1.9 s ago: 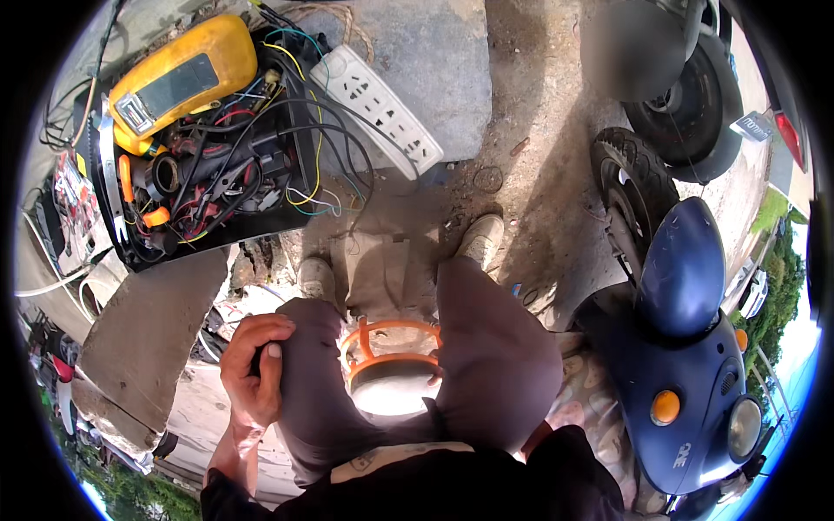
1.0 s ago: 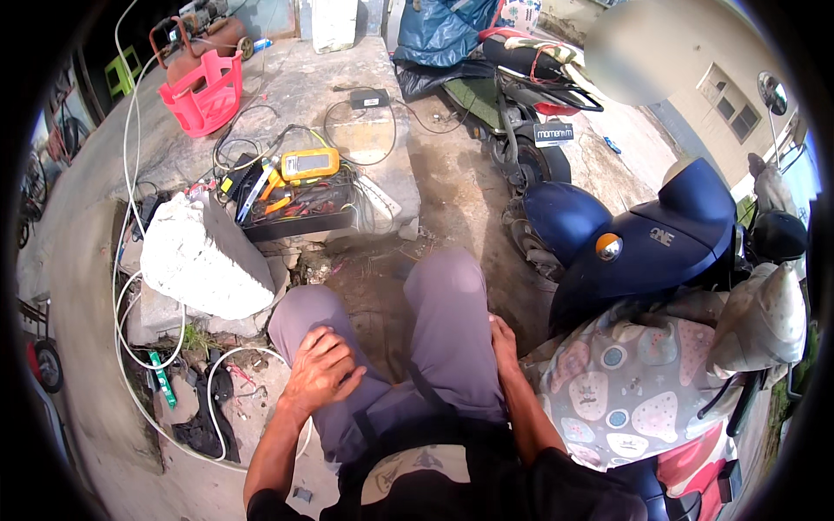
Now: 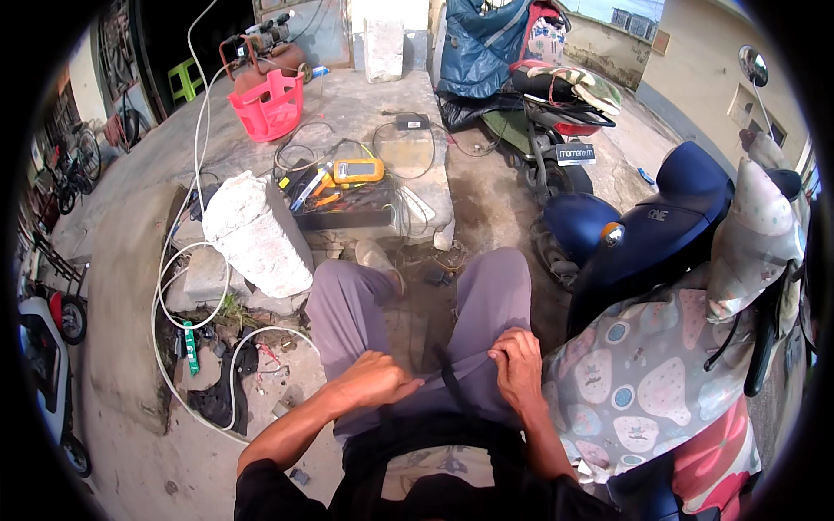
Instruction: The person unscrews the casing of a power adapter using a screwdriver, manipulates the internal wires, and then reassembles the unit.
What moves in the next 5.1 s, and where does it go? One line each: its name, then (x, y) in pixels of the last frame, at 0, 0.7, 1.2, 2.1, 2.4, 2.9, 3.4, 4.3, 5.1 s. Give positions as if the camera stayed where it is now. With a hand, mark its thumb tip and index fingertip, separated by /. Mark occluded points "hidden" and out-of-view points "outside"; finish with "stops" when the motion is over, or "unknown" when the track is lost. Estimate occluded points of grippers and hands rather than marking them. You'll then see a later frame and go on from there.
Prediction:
black power adapter with cables: (412, 122) (412, 122) (412, 122) (412, 122) (412, 122) (406, 114) (405, 91) (426, 108) (429, 117)
white power strip: (416, 204) (416, 204) (416, 204) (442, 185) stops
black scooter seat with tied-on blanket: (563, 89) (563, 89) (563, 89) (563, 89) (563, 89) (563, 89) (563, 89) (563, 88) (580, 65)
left hand: (418, 384)/(393, 388) (415, 313)/(399, 304) (391, 267)/(381, 260) (384, 250)/(375, 246) (381, 249)/(371, 243) (378, 236)/(370, 228) (367, 139)/(391, 149) (408, 170)/(416, 182) (412, 170)/(417, 181)
right hand: (494, 349)/(498, 346) (469, 277)/(473, 269) (436, 228)/(443, 212) (443, 181)/(457, 167) (427, 150)/(452, 136) (439, 84)/(435, 86) (386, 59)/(379, 63) (549, 107)/(550, 102) (568, 77)/(577, 75)

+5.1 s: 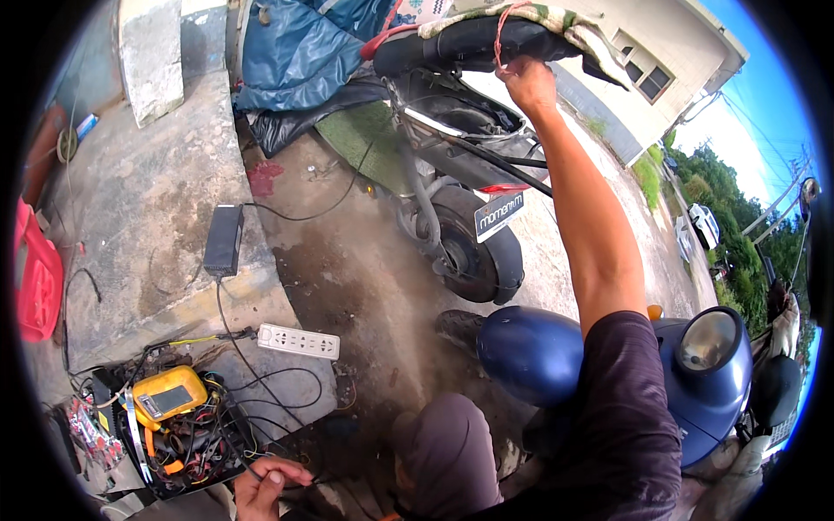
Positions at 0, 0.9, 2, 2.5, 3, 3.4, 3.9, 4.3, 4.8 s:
black scooter seat with tied-on blanket: (493, 39) (488, 43) (489, 78) (487, 84) (480, 76) (482, 71) stops
left hand: (279, 474)/(294, 475) (287, 481)/(301, 485) (307, 473)/(318, 477) (308, 470)/(320, 474) (313, 467)/(323, 473) (312, 455)/(323, 463) stops
right hand: (495, 73)/(510, 69) (506, 77)/(514, 61) (489, 117)/(497, 113) (486, 119)/(501, 106) (477, 117)/(481, 108) (487, 117)/(483, 110) (496, 116)/(491, 109) (494, 120)/(487, 114) (492, 117)/(481, 112)

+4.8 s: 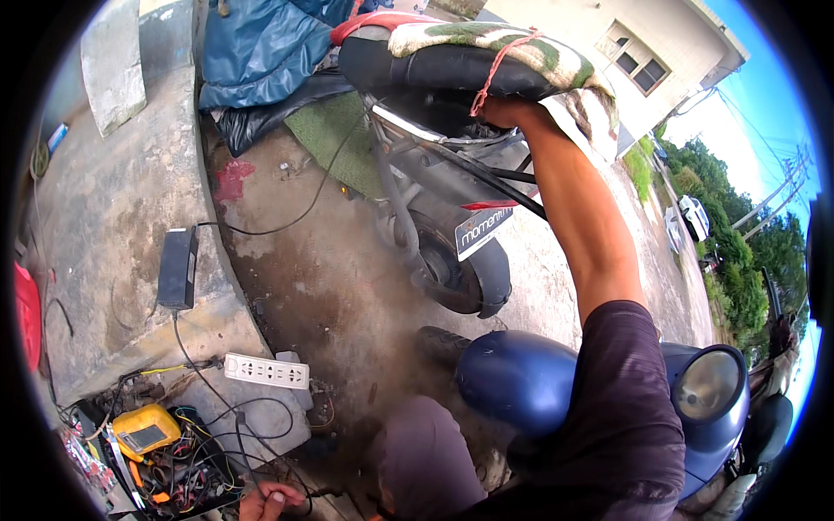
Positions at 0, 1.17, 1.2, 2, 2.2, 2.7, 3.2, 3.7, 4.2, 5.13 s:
black power adapter with cables: (177, 267) (178, 268) (179, 269) (180, 273) (169, 283) (141, 324) (191, 259) (227, 265) (300, 468) (282, 516)
black scooter seat with tied-on blanket: (477, 57) (508, 74) (509, 74) (498, 22) (459, 69) (456, 78) stops
left hand: (282, 495)/(294, 498) (293, 501)/(304, 505) (294, 503)/(305, 506) outside outside outside outside outside outside (287, 520)/(260, 501)
right hand: (485, 115)/(473, 108) (486, 118)/(488, 115) (485, 121)/(485, 117) (450, 99)/(461, 91) (439, 113)/(458, 100) (350, 286)/(353, 262) (174, 271)/(219, 218) (252, 269)/(226, 259) (341, 461)/(268, 454) (292, 508)/(260, 502)

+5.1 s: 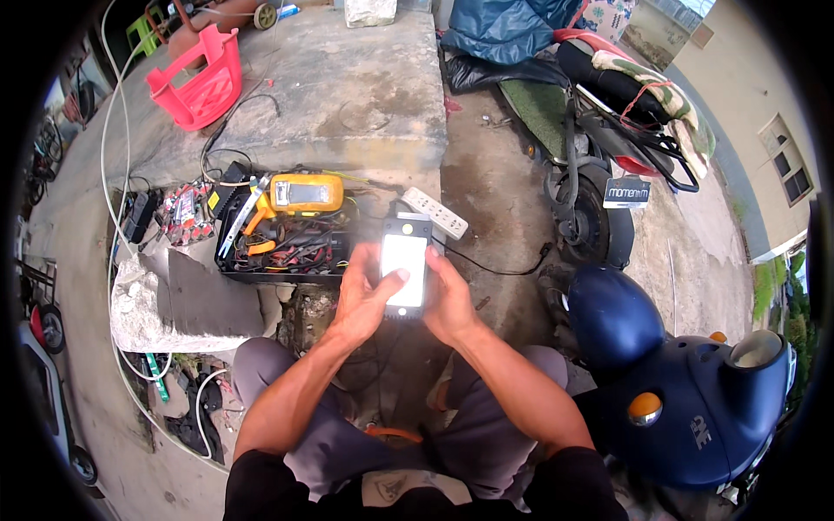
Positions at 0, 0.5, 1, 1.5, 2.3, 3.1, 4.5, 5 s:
black power adapter with cables: (404, 266) (389, 276) (396, 271) (395, 274) (405, 278) (397, 281) (402, 280) (406, 283)
left hand: (403, 273)/(391, 253) (380, 279)/(372, 262) (388, 302)/(384, 271) (387, 306)/(376, 265) (392, 311)/(385, 274) (377, 304)/(379, 275) (380, 308)/(382, 274) (383, 309)/(385, 276)
right hand: (431, 247)/(398, 244) (394, 269)/(393, 251) (394, 274)/(399, 251) (392, 279)/(402, 249) (410, 273)/(410, 252) (396, 288)/(403, 255) (398, 292)/(407, 257) (401, 291)/(412, 259)

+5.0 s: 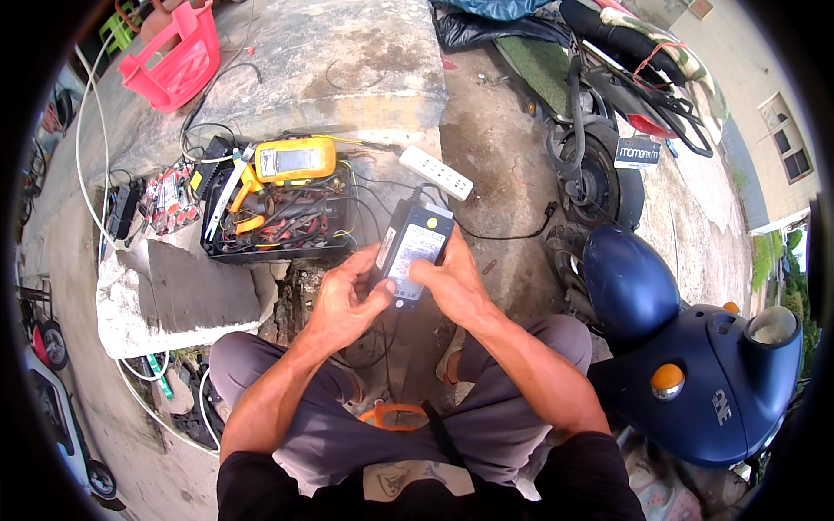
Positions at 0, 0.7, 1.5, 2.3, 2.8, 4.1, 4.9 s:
black power adapter with cables: (413, 251) (403, 260) (418, 312) (406, 323) (397, 312) (358, 242) (350, 250)
left hand: (389, 283)/(389, 245) (388, 275)/(387, 254) (411, 317)/(395, 299) (405, 354)/(400, 331) (391, 328)/(381, 310) (336, 233)/(344, 222) (341, 246)/(331, 221)
right hand: (409, 261)/(418, 224) (402, 276)/(416, 229) (401, 246)/(413, 247) (267, 253)/(261, 234) (274, 227)/(275, 211) (414, 304)/(415, 280) (408, 313)/(405, 288)

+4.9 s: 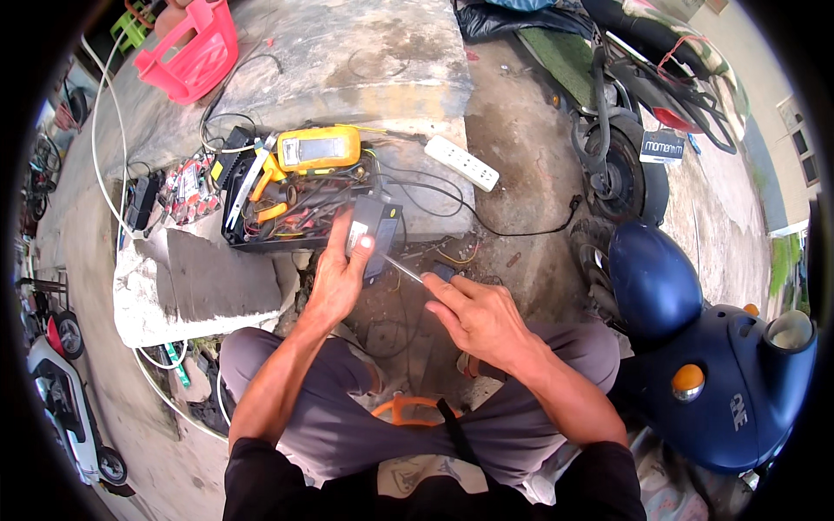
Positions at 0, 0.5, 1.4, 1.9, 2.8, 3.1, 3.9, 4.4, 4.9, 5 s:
black power adapter with cables: (375, 238) (379, 241) (373, 230) (373, 230) (370, 230) (368, 234) (376, 236) (377, 243) (400, 259) (408, 265)
black-handled screwdriver: (427, 283) (440, 271) (427, 278) (431, 274) (466, 253) (439, 282) (431, 279) (430, 276) (449, 248) (452, 247)
left hand: (367, 234)/(357, 209) (345, 220)/(373, 214) (340, 217)/(359, 201) (342, 216)/(358, 199) (330, 210)/(369, 208) (328, 213)/(374, 208) (359, 224)/(362, 204) (343, 219)/(377, 218) (378, 261)/(400, 236) (387, 268)/(407, 243)
right hand: (434, 304)/(432, 278) (441, 280)/(429, 267) (439, 293)/(435, 268) (443, 292)/(439, 267) (469, 269)/(470, 247) (444, 293)/(441, 269) (439, 291)/(427, 280) (434, 295)/(433, 266) (413, 268)/(438, 270) (411, 272)/(441, 270)

